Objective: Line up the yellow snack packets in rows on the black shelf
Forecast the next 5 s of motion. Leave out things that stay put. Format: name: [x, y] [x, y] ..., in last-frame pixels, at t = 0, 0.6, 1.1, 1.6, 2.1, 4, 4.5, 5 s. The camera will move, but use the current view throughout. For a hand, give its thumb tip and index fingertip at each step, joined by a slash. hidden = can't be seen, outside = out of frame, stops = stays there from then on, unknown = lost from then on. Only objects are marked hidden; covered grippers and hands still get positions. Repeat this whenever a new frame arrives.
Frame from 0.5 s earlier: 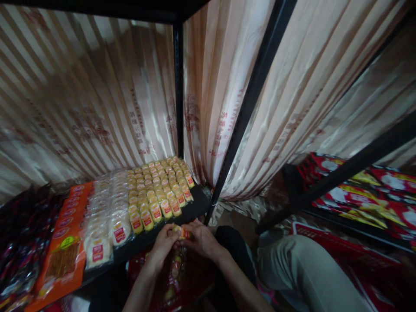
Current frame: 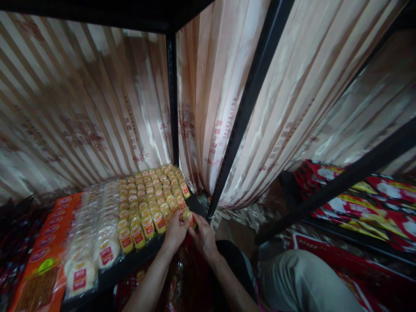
yellow snack packet: [188, 218] [190, 197] [188, 193] [187, 192] [186, 193] [187, 195] hidden hidden
left hand: [187, 218]/[186, 212] [186, 205]/[186, 199] [186, 205]/[186, 199] [185, 206]/[187, 200] [185, 207]/[185, 200] [186, 205]/[187, 194] [185, 202]/[186, 192] [185, 201]/[185, 192]
right hand: [190, 225]/[189, 213] [191, 203]/[193, 194] [188, 197]/[190, 189] stops

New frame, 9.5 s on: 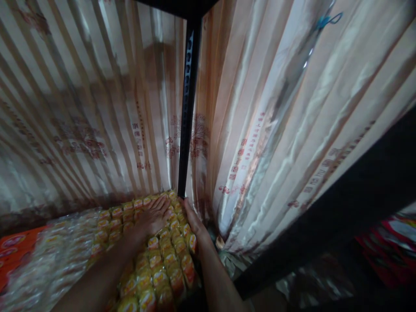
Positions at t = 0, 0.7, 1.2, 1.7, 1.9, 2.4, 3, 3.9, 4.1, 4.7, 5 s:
left hand: [171, 211]/[170, 202] [188, 278]/[200, 252] [185, 298]/[202, 269] [191, 285]/[196, 260] [189, 285]/[195, 260] [182, 238]/[174, 217] [183, 219]/[172, 205] outside outside outside/[179, 308] outside/[185, 306]

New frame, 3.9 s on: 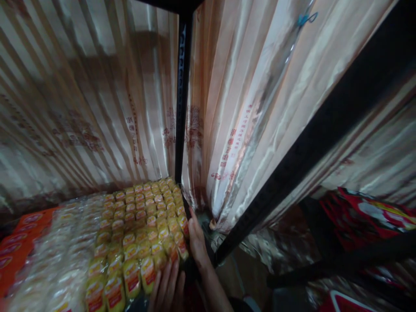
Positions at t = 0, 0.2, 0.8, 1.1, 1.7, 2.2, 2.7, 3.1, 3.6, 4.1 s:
left hand: [183, 292]/[186, 269] [174, 306]/[178, 283] [168, 288]/[172, 264] [172, 287]/[177, 263] [175, 277]/[177, 254] [172, 273]/[177, 253] [160, 277]/[158, 256] [157, 277]/[157, 256] [131, 287]/[131, 262] [132, 290]/[132, 264]
right hand: [189, 220]/[189, 209] [186, 253]/[188, 239] [182, 250]/[181, 245] [190, 236]/[189, 226] [181, 220]/[184, 208] [180, 222]/[186, 207] [166, 238]/[181, 219] [167, 238]/[181, 219] [158, 244]/[172, 222] [159, 246]/[172, 223]

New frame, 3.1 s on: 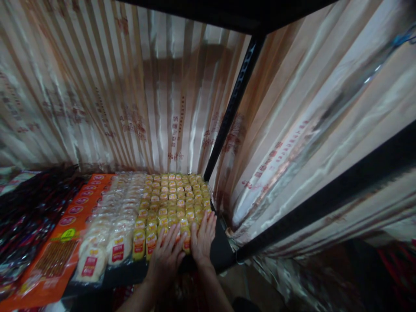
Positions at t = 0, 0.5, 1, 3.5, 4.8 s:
left hand: [184, 250]/[186, 234] [162, 249]/[165, 231] [164, 251]/[167, 232] unknown
right hand: [194, 223]/[208, 212] [186, 225]/[200, 212] [188, 227]/[201, 213] outside/[165, 297] [161, 276]/[163, 256]

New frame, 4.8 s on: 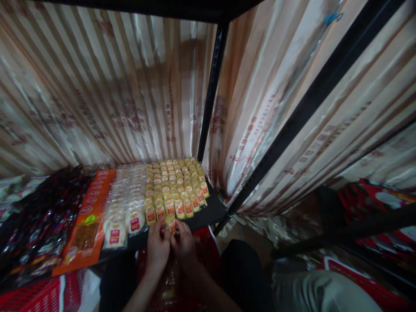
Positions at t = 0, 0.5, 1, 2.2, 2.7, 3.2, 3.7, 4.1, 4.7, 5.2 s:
yellow snack packet: [170, 224] [152, 221] [151, 224] [148, 225] [148, 225] [148, 225] [148, 225] [148, 225] [152, 222] [151, 220]
yellow snack packet: hidden hidden hidden hidden hidden hidden [178, 239] [169, 224] [165, 221] [165, 221]
left hand: [166, 227]/[166, 219] [146, 224]/[146, 216] [148, 227]/[145, 220] unknown
right hand: [173, 233]/[172, 220] [155, 233]/[155, 218] [155, 235]/[153, 224] unknown

